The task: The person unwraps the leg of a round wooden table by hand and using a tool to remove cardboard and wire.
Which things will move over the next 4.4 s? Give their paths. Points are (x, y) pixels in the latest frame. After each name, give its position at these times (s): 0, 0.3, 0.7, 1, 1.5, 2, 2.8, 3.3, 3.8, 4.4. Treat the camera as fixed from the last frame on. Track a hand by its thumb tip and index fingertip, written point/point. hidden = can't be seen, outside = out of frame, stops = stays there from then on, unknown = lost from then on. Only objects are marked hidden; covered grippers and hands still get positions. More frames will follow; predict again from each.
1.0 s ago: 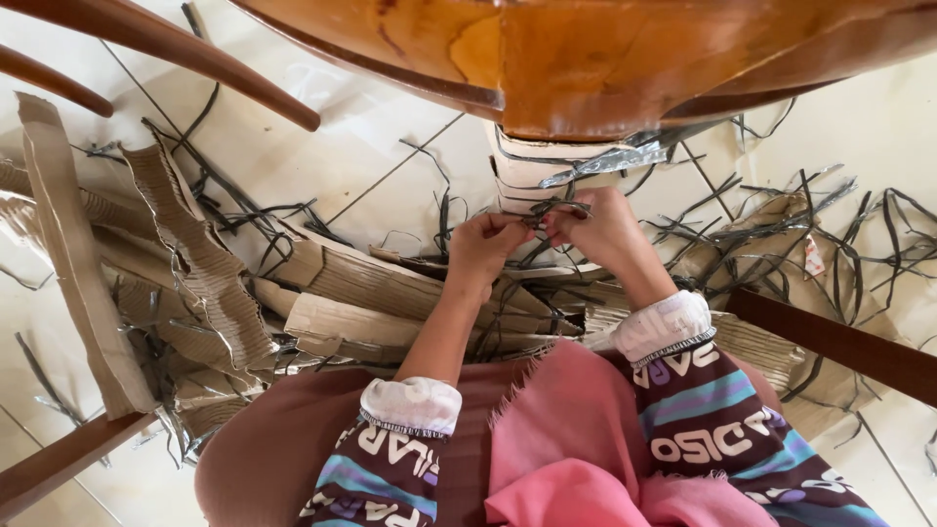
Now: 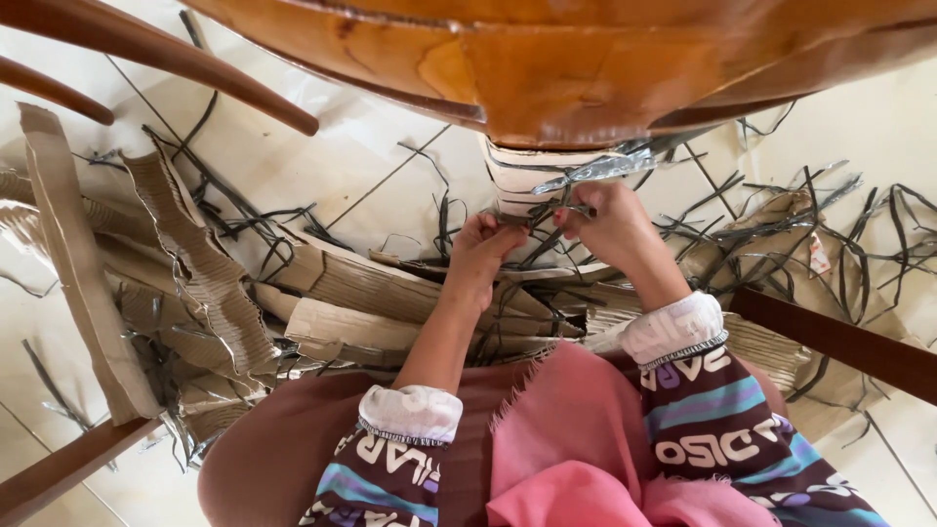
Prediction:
left hand: (527, 234)/(499, 223) (530, 234)/(506, 226) (530, 243)/(516, 229) (531, 231)/(529, 230) (528, 233)/(529, 233) (529, 235)/(530, 235) (530, 228)/(530, 227) (526, 231)/(524, 232) (519, 231)/(518, 227) (520, 228)/(516, 224)
right hand: (558, 218)/(560, 225) (540, 226)/(555, 229) (544, 229)/(548, 223) (546, 232)/(548, 226) (549, 231)/(552, 227) (542, 232)/(550, 213) (545, 232)/(554, 194) (536, 227)/(545, 201) (536, 226)/(543, 199) (528, 224)/(545, 200)

